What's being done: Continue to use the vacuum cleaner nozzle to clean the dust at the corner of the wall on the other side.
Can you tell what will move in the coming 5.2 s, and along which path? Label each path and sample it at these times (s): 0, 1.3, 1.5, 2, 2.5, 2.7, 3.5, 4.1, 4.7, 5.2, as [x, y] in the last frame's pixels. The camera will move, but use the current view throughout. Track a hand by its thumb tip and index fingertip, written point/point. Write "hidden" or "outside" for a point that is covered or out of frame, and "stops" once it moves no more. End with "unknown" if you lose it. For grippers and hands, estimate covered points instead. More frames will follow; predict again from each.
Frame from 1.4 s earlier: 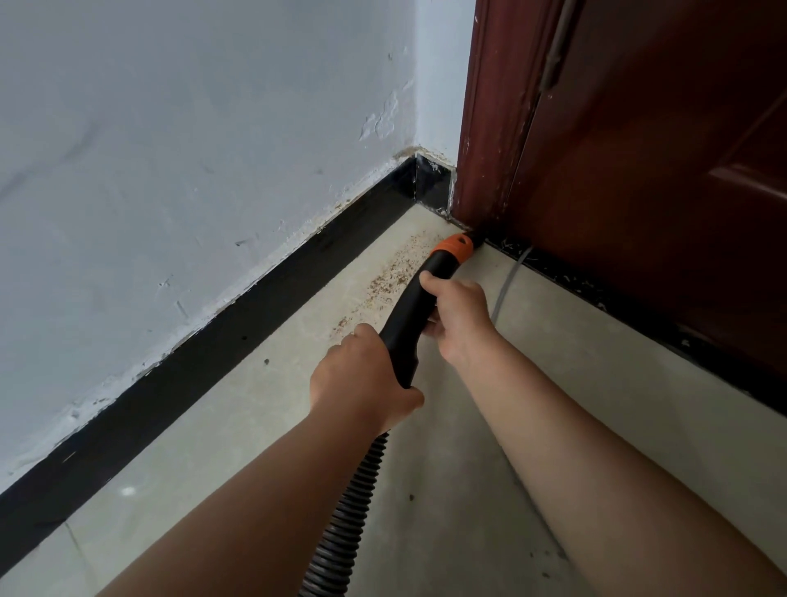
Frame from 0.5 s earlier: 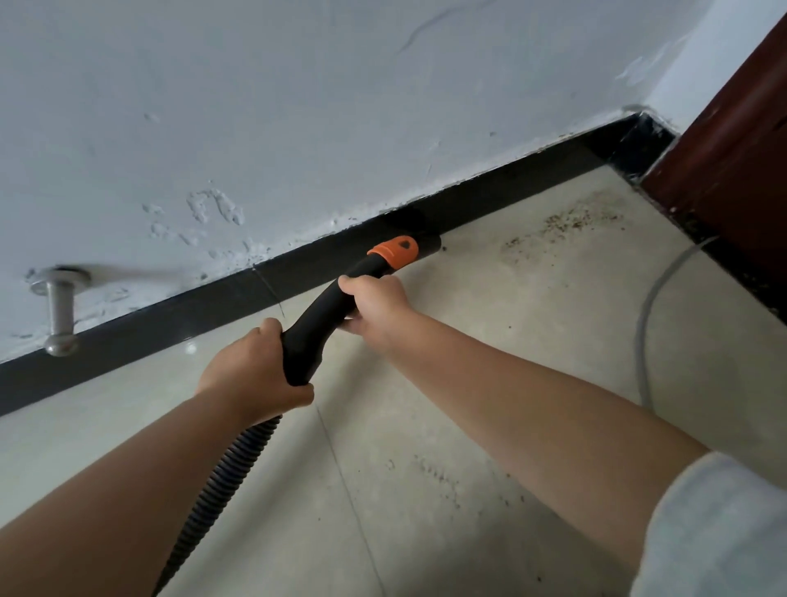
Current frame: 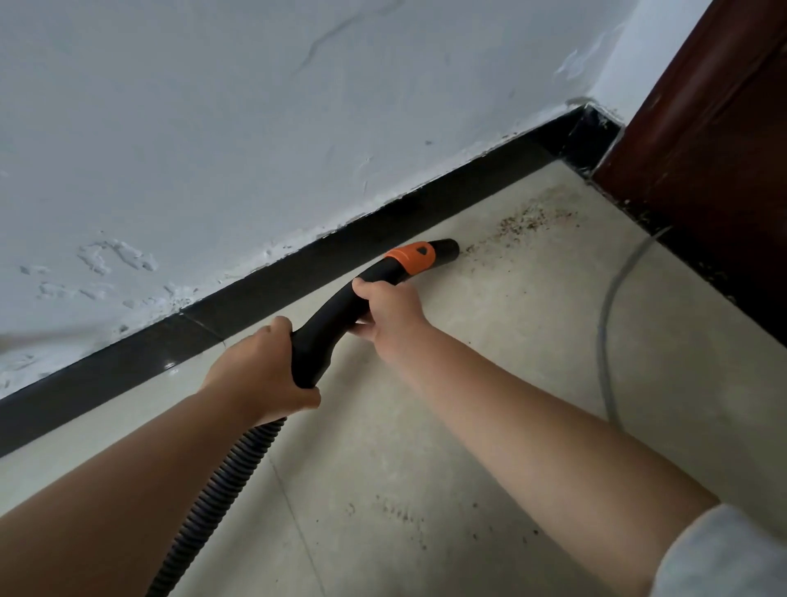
black vacuum hose with orange-collared nozzle: [337, 314] [483, 235] [412, 267] [297, 368] [429, 293] [472, 264] [494, 249] [336, 362] [399, 369] [420, 328]
left hand: [316, 384]/[292, 346] [476, 299]/[448, 267] [403, 339]/[376, 305] [274, 445]/[250, 405] [418, 362]/[389, 325] [459, 330]/[432, 291] [485, 313]/[457, 279] [312, 436]/[290, 387] [371, 441]/[348, 398] [409, 406]/[376, 370]
right hand: [348, 285]/[365, 284] [490, 206]/[494, 212] [419, 236]/[428, 238] [299, 328]/[325, 329] [436, 254]/[453, 267] [479, 227]/[489, 241] [503, 208]/[510, 222] [349, 321]/[369, 323] [415, 330]/[429, 335] [428, 287]/[438, 295]

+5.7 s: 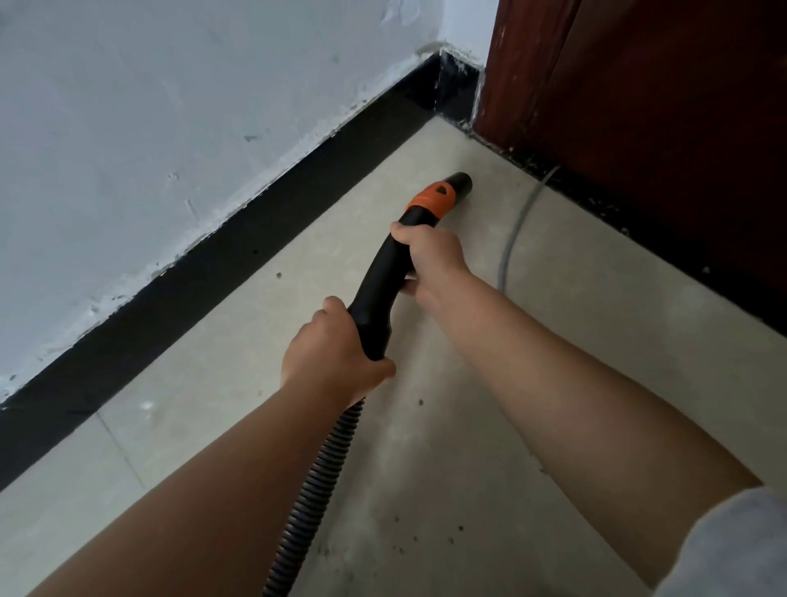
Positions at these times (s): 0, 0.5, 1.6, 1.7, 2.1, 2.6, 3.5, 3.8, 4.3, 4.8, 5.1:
black vacuum hose with orange-collared nozzle: [385, 277] [367, 279] [442, 251] [432, 255] [269, 348] [145, 496] [178, 487] [204, 525] [135, 523] [87, 596] [177, 542]
left hand: [387, 354]/[347, 324] [367, 354]/[329, 323] [433, 327]/[400, 284] [426, 334]/[393, 293] [272, 438]/[232, 398] outside/[80, 554] outside/[108, 543] outside/[124, 567] outside/[56, 594] outside outside/[107, 589]
right hand: [387, 230]/[398, 237] [372, 232]/[386, 236] [449, 206]/[451, 213] [439, 212]/[445, 218] [268, 303]/[294, 295] [162, 473]/[176, 468] [191, 439]/[222, 435] [223, 489]/[231, 498] [144, 479]/[187, 462] [108, 555]/[144, 542] [199, 497]/[224, 491]

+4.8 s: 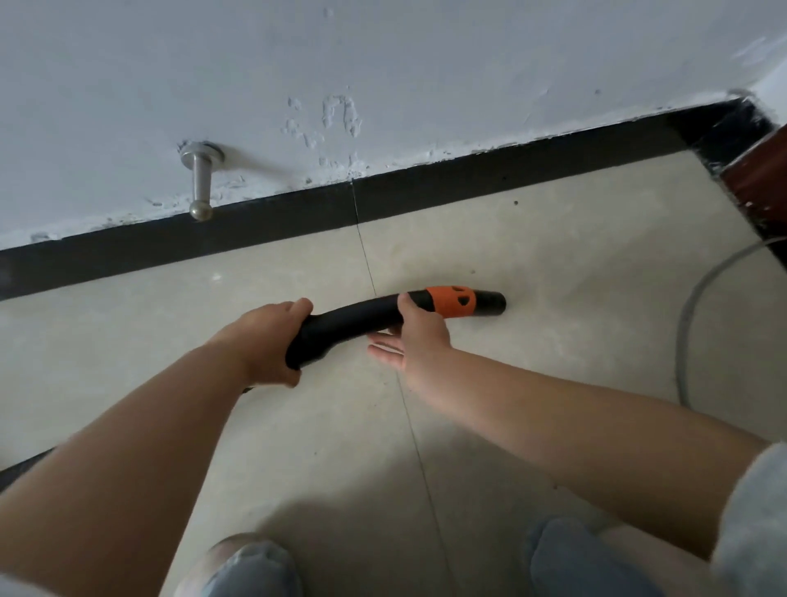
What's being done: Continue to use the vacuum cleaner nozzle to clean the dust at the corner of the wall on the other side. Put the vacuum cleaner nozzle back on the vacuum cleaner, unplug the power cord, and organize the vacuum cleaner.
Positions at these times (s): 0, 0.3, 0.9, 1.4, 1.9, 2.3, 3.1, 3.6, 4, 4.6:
black vacuum hose with orange-collared nozzle: [364, 316] [424, 318] [423, 232] hidden hidden hidden hidden hidden hidden hidden
left hand: [301, 368]/[307, 328] [365, 363]/[373, 320] [380, 299]/[361, 253] unknown
right hand: [392, 298]/[392, 311] [455, 299]/[455, 310] [448, 188]/[461, 210] unknown

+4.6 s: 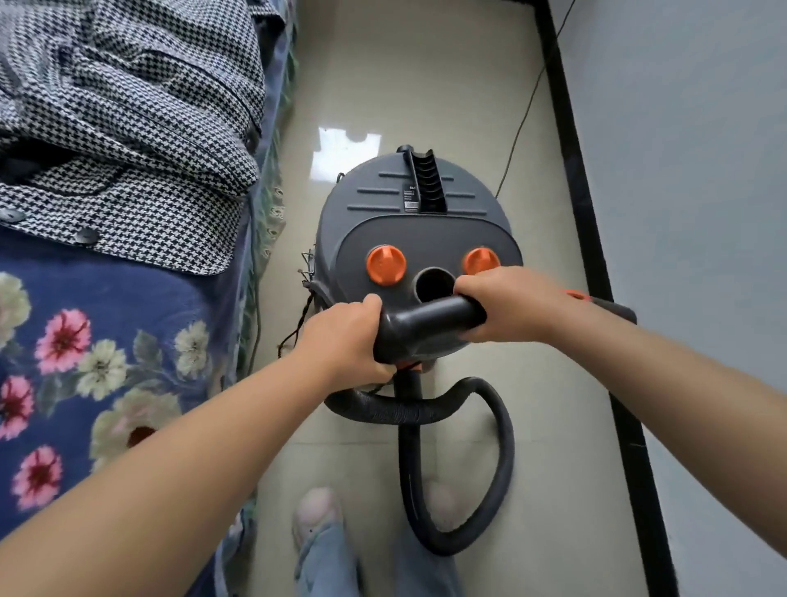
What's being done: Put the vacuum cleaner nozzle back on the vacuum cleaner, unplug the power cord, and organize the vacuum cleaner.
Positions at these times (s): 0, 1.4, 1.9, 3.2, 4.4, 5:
black vacuum hose with orange-collared nozzle: [430, 322] outside outside [436, 75] [402, 185] [397, 198]
left hand: [394, 357]/[372, 318] outside outside [368, 128]/[366, 98] [382, 136]/[373, 160] [383, 148]/[375, 165]
right hand: [453, 329]/[453, 302] outside outside [501, 67]/[477, 14] [404, 155]/[412, 156] [402, 169]/[413, 168]

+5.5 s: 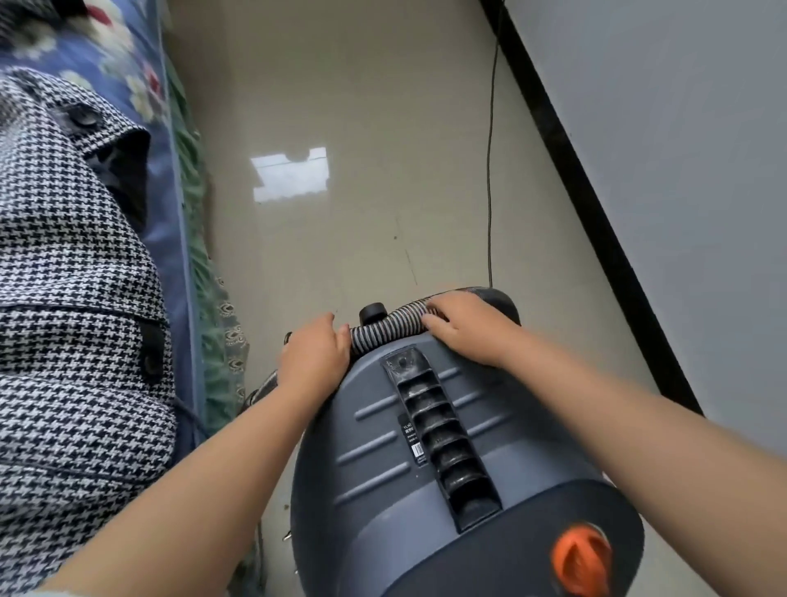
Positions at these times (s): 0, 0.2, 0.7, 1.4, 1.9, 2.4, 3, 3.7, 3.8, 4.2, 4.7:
black vacuum hose with orange-collared nozzle: [389, 327] [410, 307] [496, 300] stops
black power cord with plug: [489, 154] [489, 154] [489, 154] [489, 154] [489, 154] [489, 154] [489, 154] [489, 154] [489, 154] [489, 154] outside
left hand: [342, 321]/[330, 317] [375, 325]/[375, 303] outside unknown
right hand: [419, 314]/[428, 322] [489, 343]/[481, 319] outside unknown

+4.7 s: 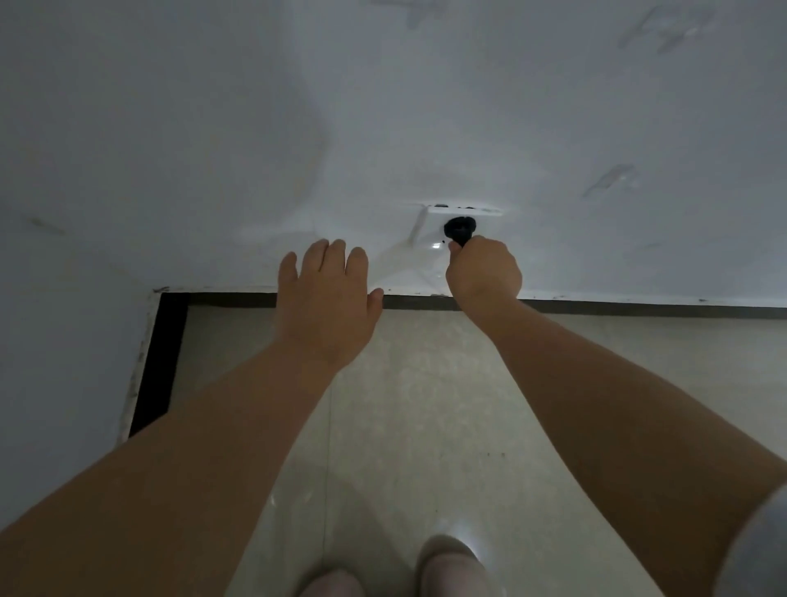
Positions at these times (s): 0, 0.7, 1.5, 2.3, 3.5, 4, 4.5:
black power cord with plug: [460, 231] [707, 396] hidden outside outside outside outside
left hand: [365, 296]/[342, 266] outside unknown
right hand: [460, 236]/[466, 255] outside unknown

